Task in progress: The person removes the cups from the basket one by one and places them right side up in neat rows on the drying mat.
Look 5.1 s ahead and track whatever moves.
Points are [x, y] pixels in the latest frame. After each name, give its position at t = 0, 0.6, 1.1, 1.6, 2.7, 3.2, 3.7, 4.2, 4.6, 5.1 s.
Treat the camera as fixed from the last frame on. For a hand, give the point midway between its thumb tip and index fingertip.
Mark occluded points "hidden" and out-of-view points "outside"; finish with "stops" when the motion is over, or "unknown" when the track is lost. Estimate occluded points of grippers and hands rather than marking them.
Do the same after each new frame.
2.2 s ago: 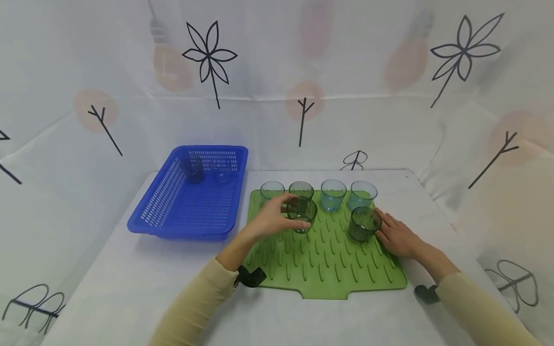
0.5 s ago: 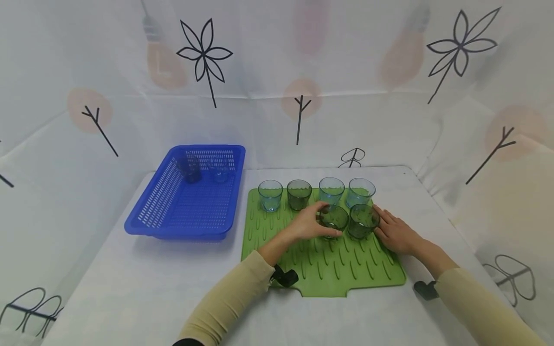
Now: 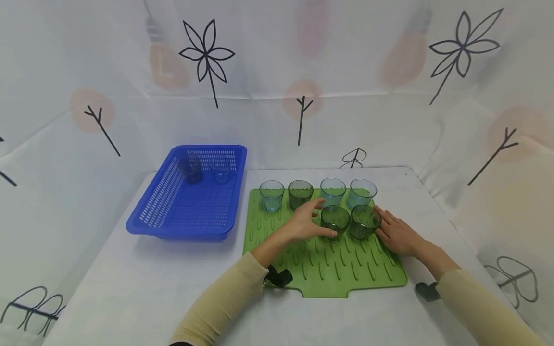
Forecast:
left hand: [339, 215] [320, 209] [287, 194] [251, 178] [225, 160] [222, 162] [222, 163] [225, 160] [225, 157] [227, 156]

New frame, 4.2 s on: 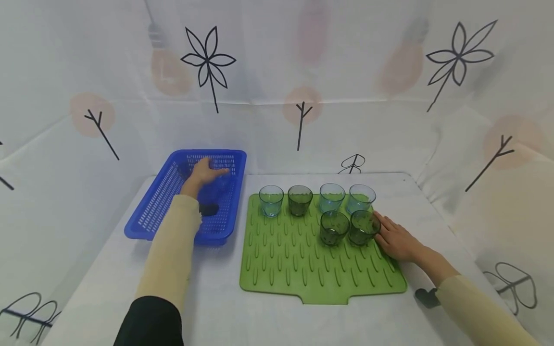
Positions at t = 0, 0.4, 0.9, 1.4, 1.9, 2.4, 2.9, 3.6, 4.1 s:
light blue glass cup: [220, 173] [219, 170] [221, 169] [224, 170] [227, 177] [243, 187] [268, 207] [290, 225] [294, 226]
left hand: [225, 164] [224, 162] [227, 160] [229, 161] [234, 167] [248, 181] [275, 203] [298, 219] [301, 220]

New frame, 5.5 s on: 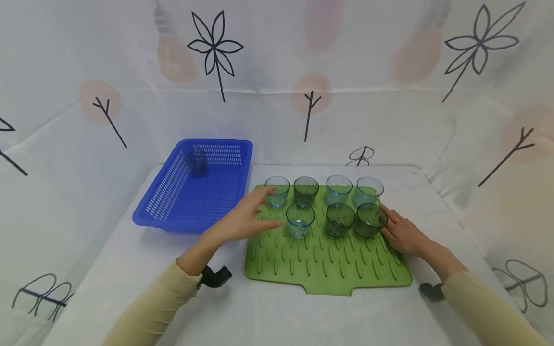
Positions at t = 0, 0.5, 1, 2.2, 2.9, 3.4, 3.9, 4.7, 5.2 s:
dark gray glass cup: [197, 162] [197, 162] [197, 162] [199, 164] [198, 157] [203, 155] [208, 159] [227, 174] [243, 185]
left hand: [287, 205] [234, 160] [201, 143] [198, 156] [201, 147] [208, 147] [214, 151] [234, 169] [250, 181]

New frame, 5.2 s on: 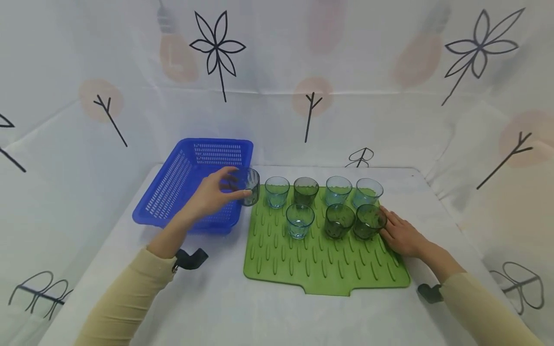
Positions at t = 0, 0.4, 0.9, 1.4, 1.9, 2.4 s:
dark gray glass cup: [245, 186] [262, 203] [272, 217] stops
left hand: [251, 182] [270, 198] [278, 210] [274, 213] stops

